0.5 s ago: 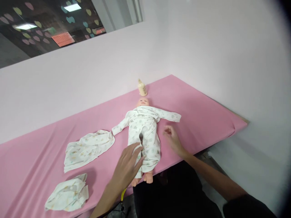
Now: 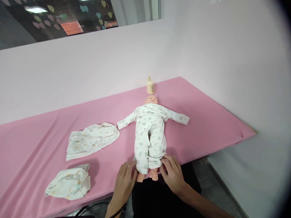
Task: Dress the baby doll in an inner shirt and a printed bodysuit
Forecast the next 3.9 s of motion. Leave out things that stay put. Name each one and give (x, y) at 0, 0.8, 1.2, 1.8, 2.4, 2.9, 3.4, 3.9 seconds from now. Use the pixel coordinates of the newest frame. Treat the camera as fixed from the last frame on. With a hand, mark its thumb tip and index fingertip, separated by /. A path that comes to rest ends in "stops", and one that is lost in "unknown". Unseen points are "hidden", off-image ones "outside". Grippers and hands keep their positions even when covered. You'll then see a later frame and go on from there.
white printed long-sleeved baby shirt: (151, 110) (151, 110) (150, 109) (151, 116) stops
white printed baby pants: (150, 143) (140, 149) stops
left hand: (136, 171)/(138, 165) (129, 133)/(127, 128) (136, 109)/(135, 112) (132, 126)/(135, 121) (135, 130)/(136, 129) (145, 130)/(144, 133) (145, 134)/(144, 136) (144, 137)/(143, 139)
right hand: (164, 164)/(160, 161) (164, 130)/(164, 126) (160, 107)/(160, 110) (166, 123)/(165, 123) (167, 130)/(168, 130) (163, 131)/(163, 131) (152, 137)/(152, 139) (150, 132)/(148, 132)

